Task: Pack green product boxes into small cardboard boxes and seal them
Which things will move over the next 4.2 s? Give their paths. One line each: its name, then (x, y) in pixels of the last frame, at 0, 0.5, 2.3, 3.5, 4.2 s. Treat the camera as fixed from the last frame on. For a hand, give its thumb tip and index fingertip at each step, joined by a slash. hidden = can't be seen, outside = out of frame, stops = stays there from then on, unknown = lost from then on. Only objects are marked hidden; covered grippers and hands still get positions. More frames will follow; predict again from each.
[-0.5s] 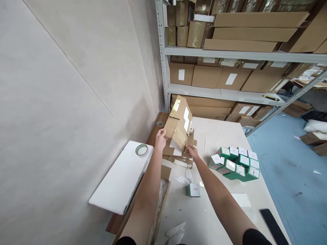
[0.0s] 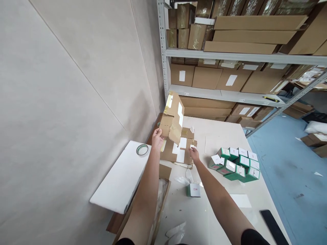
small cardboard box with white labels: (172, 118) (182, 125) (233, 235) outside outside
left hand: (161, 129)/(160, 130) (164, 131)/(162, 131) outside/(224, 240) (222, 199)/(216, 194) (215, 234)/(206, 225)

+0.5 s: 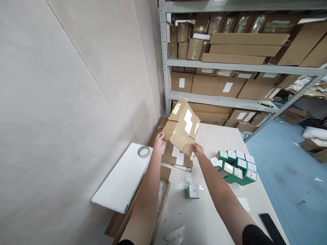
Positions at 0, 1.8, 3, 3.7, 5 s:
small cardboard box with white labels: (182, 127) (231, 234) outside outside (224, 238)
left hand: (165, 132)/(163, 133) outside/(222, 238) (220, 199)/(215, 194) (213, 233)/(205, 224) (209, 231)/(206, 216)
right hand: (190, 143)/(191, 142) outside/(239, 238) outside outside unknown

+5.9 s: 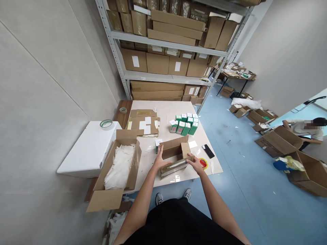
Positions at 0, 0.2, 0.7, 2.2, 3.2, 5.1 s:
small cardboard box with white labels: (175, 156) (176, 157) (175, 157) (174, 154) (180, 154) (178, 164)
left hand: (171, 161)/(162, 145) (165, 151)/(160, 144) (165, 155)/(163, 152) (165, 151)/(155, 149) (168, 153)/(159, 148) (175, 166)/(163, 157)
right hand: (187, 159)/(187, 154) (189, 160)/(188, 156) (188, 157)/(191, 156) (209, 150)/(211, 147) (190, 150)/(189, 146) (188, 156)/(186, 156)

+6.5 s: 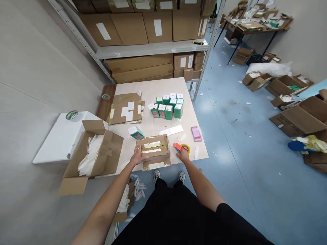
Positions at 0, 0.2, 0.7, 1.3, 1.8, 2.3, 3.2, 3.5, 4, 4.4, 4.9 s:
orange and blue tape dispenser: (182, 148) (182, 148) (186, 149) (164, 140) (161, 148) (160, 149) (158, 150) (156, 150) stops
small cardboard box with white labels: (154, 150) (154, 151) (154, 152) (152, 154) (149, 157) (147, 159) stops
left hand: (149, 157)/(139, 145) (149, 157)/(140, 145) (149, 158)/(141, 145) (151, 158)/(142, 145) (149, 160)/(139, 146) (151, 145)/(152, 142) (140, 146)/(141, 140) (135, 140)/(136, 137) (129, 141)/(130, 139) (139, 138)/(146, 145) (138, 139)/(139, 139)
right hand: (177, 154)/(180, 150) (176, 155)/(180, 150) (183, 152)/(183, 151) (162, 147)/(163, 143) (158, 154)/(160, 151) (158, 156)/(159, 151) (156, 158)/(157, 152) (155, 157)/(155, 152) stops

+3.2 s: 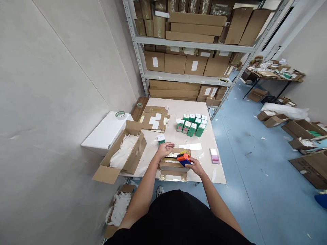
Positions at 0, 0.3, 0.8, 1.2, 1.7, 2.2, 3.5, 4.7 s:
orange and blue tape dispenser: (184, 159) (183, 158) (182, 157) (181, 156) (181, 157) (176, 155) (179, 155) (182, 157)
left hand: (175, 149)/(175, 145) (172, 144)/(171, 142) (166, 143)/(164, 142) (172, 144)/(176, 151) (173, 144)/(172, 145) (163, 147)/(163, 149) (160, 156)/(156, 155) (165, 167)/(169, 148)
right hand: (185, 165)/(184, 161) (184, 164)/(183, 160) (183, 163)/(183, 159) (183, 163)/(183, 158) (182, 163)/(182, 159) (177, 155)/(181, 158) (180, 155)/(185, 157) (182, 156)/(188, 157)

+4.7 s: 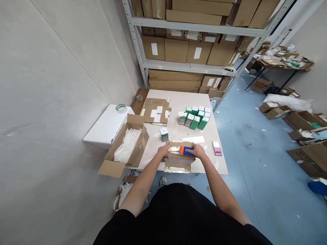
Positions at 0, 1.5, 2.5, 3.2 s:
orange and blue tape dispenser: (186, 151) (209, 150) (211, 156) (210, 158)
left hand: (169, 160)/(172, 142) (172, 158)/(171, 143) (170, 159)/(170, 142) (176, 156)/(171, 142)
right hand: (186, 150)/(191, 151) (207, 150)/(212, 151) (207, 159)/(208, 158) (191, 150)/(191, 150)

